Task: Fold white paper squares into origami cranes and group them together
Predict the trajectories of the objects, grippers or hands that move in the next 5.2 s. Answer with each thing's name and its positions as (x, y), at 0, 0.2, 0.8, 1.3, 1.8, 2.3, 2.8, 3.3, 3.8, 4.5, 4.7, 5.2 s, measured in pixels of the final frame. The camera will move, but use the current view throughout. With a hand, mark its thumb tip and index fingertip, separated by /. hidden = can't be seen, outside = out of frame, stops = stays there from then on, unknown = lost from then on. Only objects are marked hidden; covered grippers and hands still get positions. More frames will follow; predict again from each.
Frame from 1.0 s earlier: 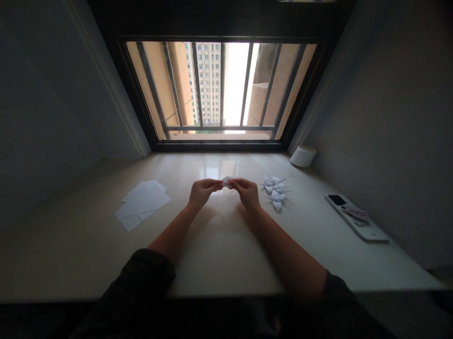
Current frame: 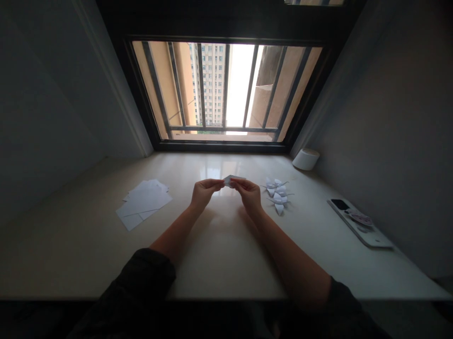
left hand: (225, 185)/(223, 181) (225, 185)/(223, 180) (226, 185)/(224, 180) (228, 186)/(224, 178) (227, 186)/(224, 179) (228, 187)/(228, 179) (228, 188)/(226, 183) (229, 188)/(227, 184) (229, 188)/(227, 183) (225, 184)/(223, 184) (223, 183)/(222, 184) (228, 187)/(220, 169)
right hand: (232, 183)/(232, 179) (233, 182)/(234, 176) (234, 182)/(235, 176) (233, 182)/(233, 176) (233, 182)/(234, 176) (237, 180)/(236, 176) (229, 186)/(233, 175) (233, 184)/(237, 175) (235, 181)/(240, 171) (228, 185)/(230, 176) (225, 190)/(225, 182) (230, 185)/(229, 179)

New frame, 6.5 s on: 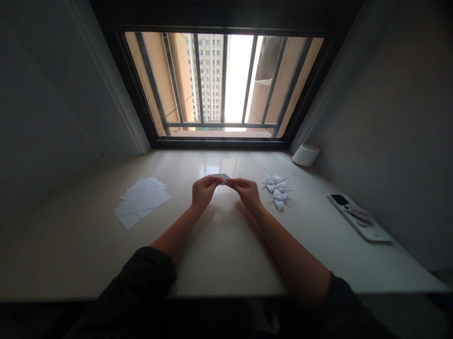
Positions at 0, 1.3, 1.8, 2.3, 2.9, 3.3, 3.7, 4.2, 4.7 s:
left hand: (223, 181)/(223, 180) (222, 179)/(220, 177) (223, 180)/(221, 178) (225, 181)/(214, 172) (223, 179)/(215, 170) (222, 178)/(216, 170) (225, 181)/(215, 169) (222, 179)/(213, 171) (222, 180)/(215, 174)

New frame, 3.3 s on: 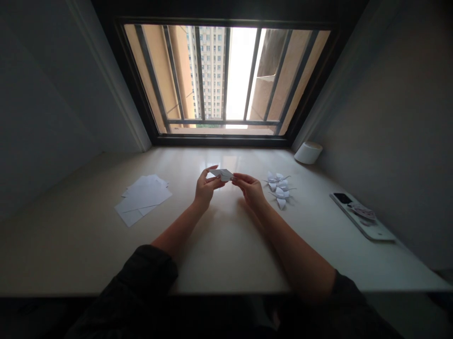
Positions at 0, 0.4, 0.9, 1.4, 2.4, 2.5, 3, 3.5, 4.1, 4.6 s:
left hand: (223, 176)/(218, 167) (226, 178)/(217, 167) (224, 176)/(214, 169) (223, 178)/(216, 171) (228, 182)/(228, 175) (227, 181)/(227, 175) stops

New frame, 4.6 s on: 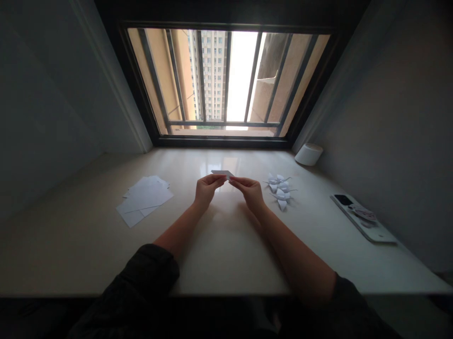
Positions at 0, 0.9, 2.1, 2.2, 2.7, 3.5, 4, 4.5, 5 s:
partly folded white origami paper: (225, 174) (226, 174) (226, 173) (226, 173) (224, 174) (226, 175) (224, 175) (222, 177) (227, 185)
left hand: (226, 180)/(225, 176) (226, 179)/(225, 175) (227, 179)/(224, 175) (226, 178)/(222, 177) (224, 175)/(212, 181) (227, 179)/(217, 186) (223, 176)/(212, 183) (220, 177)/(211, 184) (227, 182)/(224, 177)

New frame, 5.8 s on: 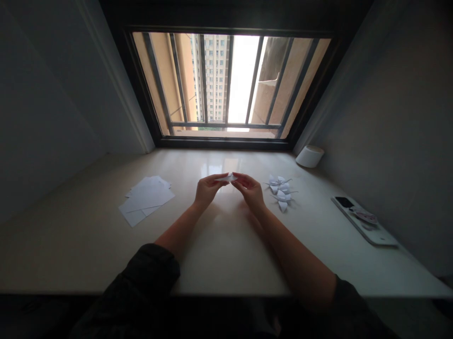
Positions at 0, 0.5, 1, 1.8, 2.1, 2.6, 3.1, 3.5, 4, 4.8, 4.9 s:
right hand: (233, 183)/(233, 174) (233, 183)/(233, 176) (233, 184)/(233, 181) (234, 181)/(233, 181) (239, 180)/(240, 177) (235, 182)/(236, 179) (234, 181)/(234, 178) (234, 180)/(235, 177) (235, 181)/(237, 177) (238, 179)/(245, 181) (238, 179)/(248, 182)

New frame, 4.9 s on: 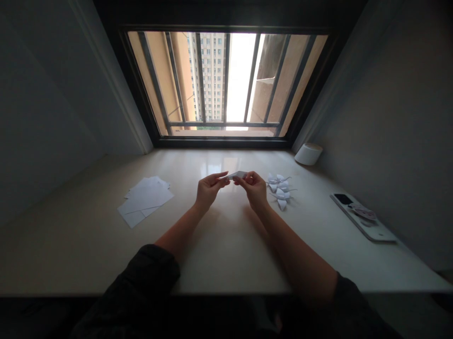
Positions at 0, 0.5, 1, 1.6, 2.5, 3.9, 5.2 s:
partly folded white origami paper: (236, 175) (237, 175) (238, 174) (236, 176) (239, 177) (218, 176) (219, 176)
left hand: (228, 180)/(227, 172) (226, 180)/(226, 170) (222, 176)/(227, 171) (231, 182)/(231, 185) (234, 185)/(235, 188) (218, 174)/(218, 175) (225, 179)/(224, 181)
right hand: (237, 179)/(247, 181) (238, 178)/(249, 181) (239, 177)/(249, 181) (236, 178)/(247, 181) (237, 179)/(248, 177) (224, 189)/(224, 192) (226, 186)/(227, 177)

